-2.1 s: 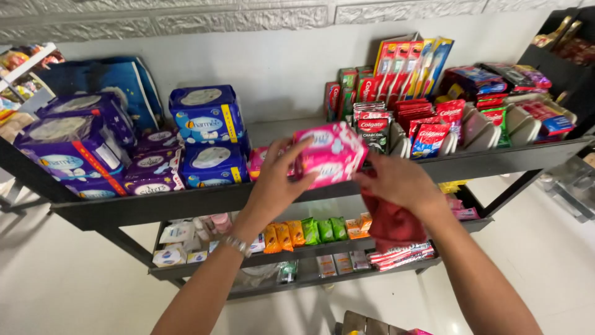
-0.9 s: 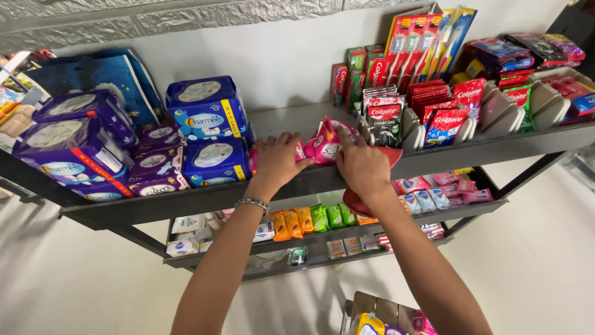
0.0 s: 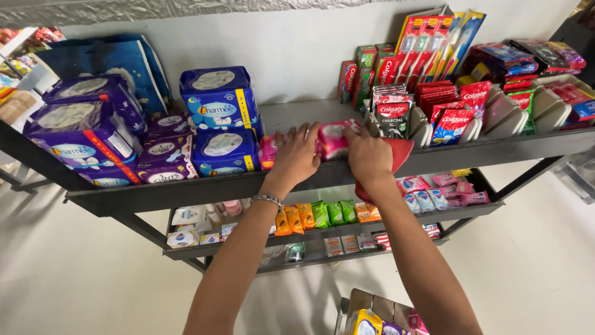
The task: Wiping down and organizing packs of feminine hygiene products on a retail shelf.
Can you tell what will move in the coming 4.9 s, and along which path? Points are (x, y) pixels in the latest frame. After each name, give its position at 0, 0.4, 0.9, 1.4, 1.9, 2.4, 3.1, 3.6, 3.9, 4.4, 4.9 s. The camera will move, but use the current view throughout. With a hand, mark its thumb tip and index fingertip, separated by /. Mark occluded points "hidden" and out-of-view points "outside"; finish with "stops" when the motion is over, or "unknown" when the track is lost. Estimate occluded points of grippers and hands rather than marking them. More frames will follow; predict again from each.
red cloth: (394, 156) (362, 200) (360, 201) (403, 300) outside outside outside outside outside outside outside
pink sanitary pad pack: (336, 140) (342, 138) (343, 142) (348, 148) stops
pink sanitary pad pack: (416, 322) (416, 322) (416, 322) (416, 322) (416, 322) (416, 322) (424, 323) outside outside outside outside
left hand: (316, 157)/(317, 124) (332, 151)/(326, 131) (331, 157)/(329, 135) (375, 262)/(398, 270) outside outside outside/(440, 308) outside/(484, 321) outside outside outside
right hand: (357, 144)/(349, 133) (361, 154)/(366, 143) (364, 163)/(373, 147) (448, 283)/(459, 251) outside outside outside outside outside outside outside

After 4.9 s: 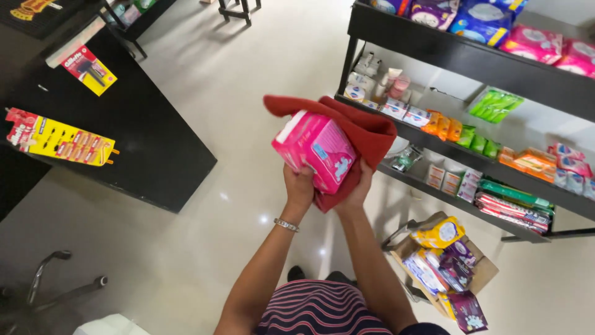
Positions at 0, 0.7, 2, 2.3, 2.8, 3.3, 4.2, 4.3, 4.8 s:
red cloth: (361, 132) (346, 71) (366, 140) (400, 144) (500, 144) (539, 136) (566, 87) (557, 89) (565, 77)
pink sanitary pad pack: (316, 151) (299, 73) (412, 116) (440, 109) (470, 109) (536, 68) (537, 24) (532, 25) (530, 26)
left hand: (305, 166)/(310, 158) (298, 74)/(278, 60) (369, 29)/(390, 8) (427, 81)/(467, 60) (461, 101)/(475, 73) (524, 79)/(527, 40) (540, 33)/(557, 20) (534, 41)/(552, 27) (550, 38)/(546, 25)
right hand: (365, 159)/(354, 140) (331, 87)/(323, 75) (427, 144)/(421, 132) (470, 142)/(459, 128) (466, 136)/(477, 134) (560, 113)/(567, 129) (554, 45)/(556, 34) (562, 43)/(552, 33) (552, 44)/(543, 21)

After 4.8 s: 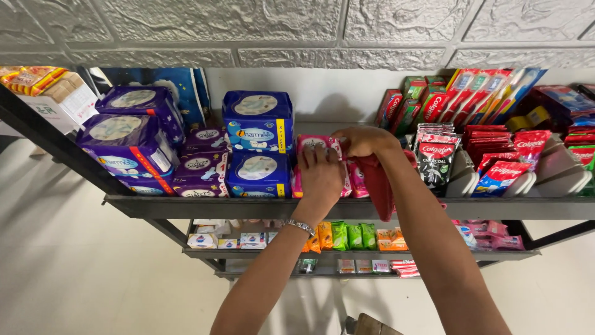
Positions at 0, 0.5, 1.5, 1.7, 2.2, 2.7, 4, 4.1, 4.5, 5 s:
red cloth: (377, 184) (388, 191) outside outside outside outside outside outside outside outside
pink sanitary pad pack: (319, 149) (322, 149) hidden hidden hidden hidden hidden hidden (314, 196) hidden
left hand: (339, 163)/(329, 149) (346, 169)/(334, 160) outside outside outside outside outside/(419, 334) outside outside outside
right hand: (349, 157)/(331, 135) (375, 150)/(380, 122) outside outside outside outside outside outside outside outside

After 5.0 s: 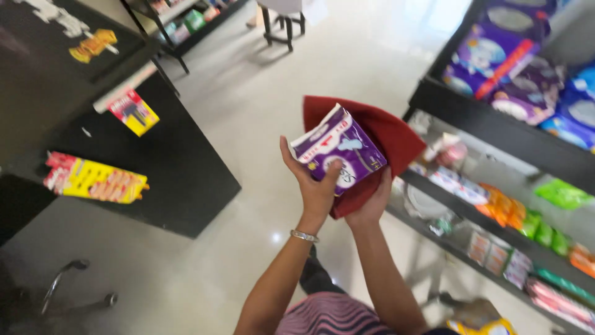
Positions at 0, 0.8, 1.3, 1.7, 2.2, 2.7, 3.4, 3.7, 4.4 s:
red cloth: (383, 140) (301, 44) (279, 3) outside outside outside outside outside outside
purple sanitary pad pack: (338, 153) (269, 67) outside outside outside outside outside outside outside
left hand: (338, 161)/(283, 139) (254, 54)/(267, 49) outside outside outside outside outside outside outside
right hand: (385, 167)/(362, 148) (304, 56)/(292, 56) (266, 19)/(276, 9) outside outside outside outside outside outside

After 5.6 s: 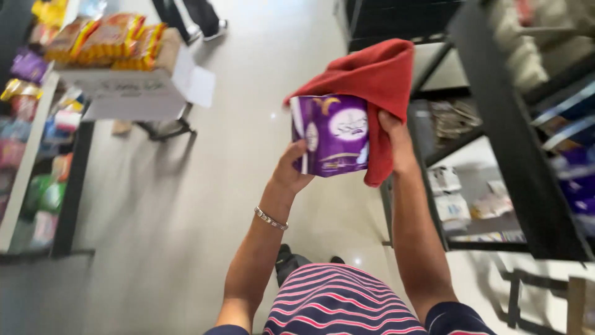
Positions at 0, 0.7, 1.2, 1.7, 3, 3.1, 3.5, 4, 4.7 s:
red cloth: (370, 86) (477, 201) outside outside outside outside outside outside outside
purple sanitary pad pack: (331, 134) (406, 224) outside outside outside outside outside outside outside
left hand: (310, 149)/(326, 127) (393, 212)/(414, 197) outside/(549, 289) outside outside outside outside outside outside/(587, 309)
right hand: (382, 117)/(370, 102) (477, 258)/(480, 223) outside outside outside outside outside outside outside

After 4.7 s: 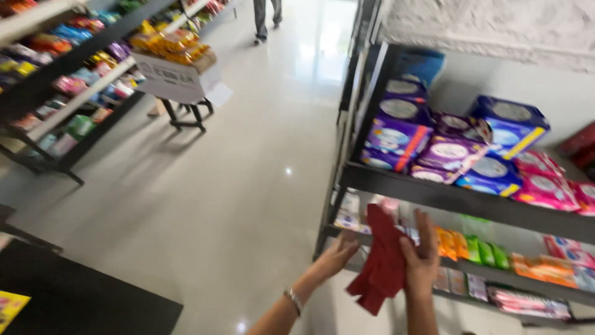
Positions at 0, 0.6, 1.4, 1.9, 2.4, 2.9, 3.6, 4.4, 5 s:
red cloth: (381, 261) (228, 240) (215, 252) (180, 251) (168, 241) (198, 191) (162, 142) (194, 186) (234, 288)
left hand: (355, 241)/(355, 228) (228, 233)/(236, 228) (194, 236)/(193, 222) (163, 242)/(150, 227) (155, 234)/(160, 227) (181, 182)/(171, 158) (157, 134)/(154, 116) (198, 158)/(197, 150) (235, 255)/(235, 241)
right hand: (402, 241)/(425, 216) (222, 239)/(238, 207) (236, 231)/(233, 230) (199, 237)/(185, 240) (181, 225)/(174, 232) (192, 181)/(192, 184) (189, 131)/(183, 128) (213, 194)/(214, 184) (263, 285)/(267, 273)

